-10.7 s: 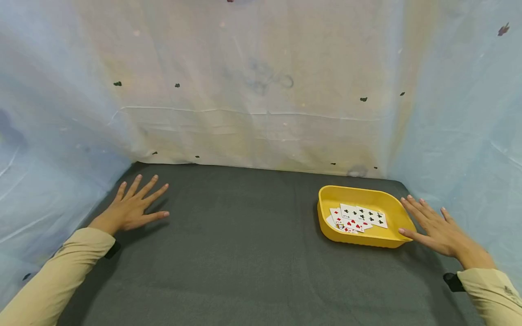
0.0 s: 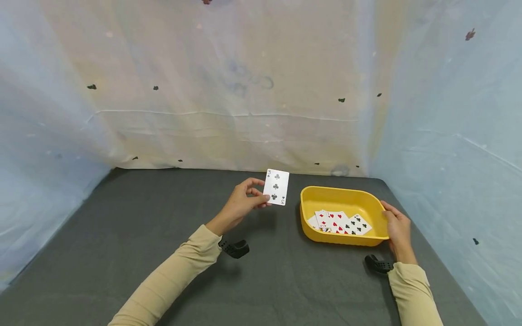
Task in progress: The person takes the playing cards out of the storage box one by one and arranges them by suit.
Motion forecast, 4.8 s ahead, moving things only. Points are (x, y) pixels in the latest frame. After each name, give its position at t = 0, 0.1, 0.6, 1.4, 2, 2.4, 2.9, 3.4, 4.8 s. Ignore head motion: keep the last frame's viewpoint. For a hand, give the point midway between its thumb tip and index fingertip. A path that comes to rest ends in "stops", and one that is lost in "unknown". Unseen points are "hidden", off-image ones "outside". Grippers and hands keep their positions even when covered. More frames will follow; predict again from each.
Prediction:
three of clubs playing card: (277, 187) (267, 188) (234, 193) (197, 205) (187, 217) stops
left hand: (263, 192) (254, 193) (222, 199) (184, 211) (174, 222) (170, 226) (169, 229) (171, 227) (248, 202)

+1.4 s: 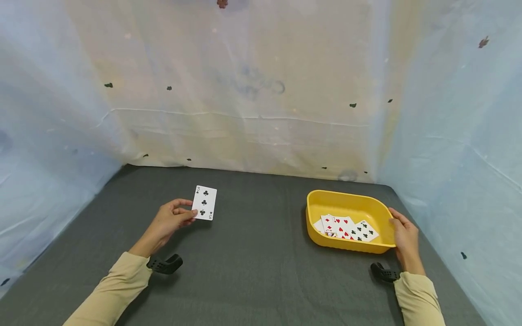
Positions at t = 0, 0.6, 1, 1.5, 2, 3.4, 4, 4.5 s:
three of clubs playing card: (204, 203) (194, 214) stops
left hand: (191, 209) (181, 219) (177, 223) (176, 226) (177, 224) (254, 202) (286, 202) (306, 197)

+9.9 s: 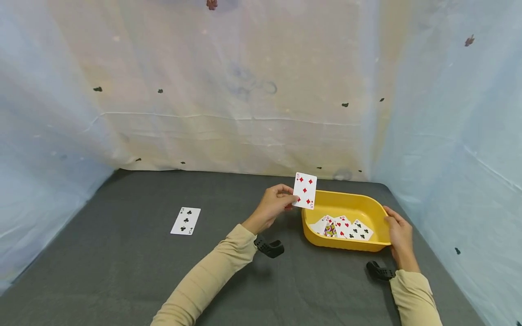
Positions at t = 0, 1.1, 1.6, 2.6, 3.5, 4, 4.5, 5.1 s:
five of diamonds playing card: hidden (252, 196) (233, 205) (213, 224) stops

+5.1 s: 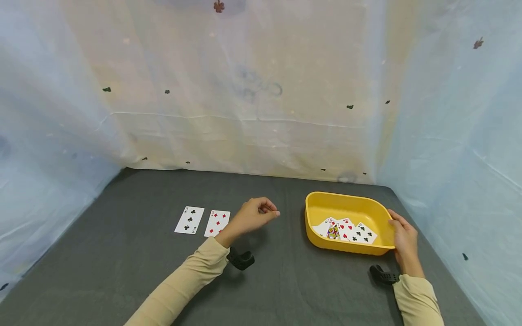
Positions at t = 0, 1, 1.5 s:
left hand: (275, 214) (317, 214) (329, 215)

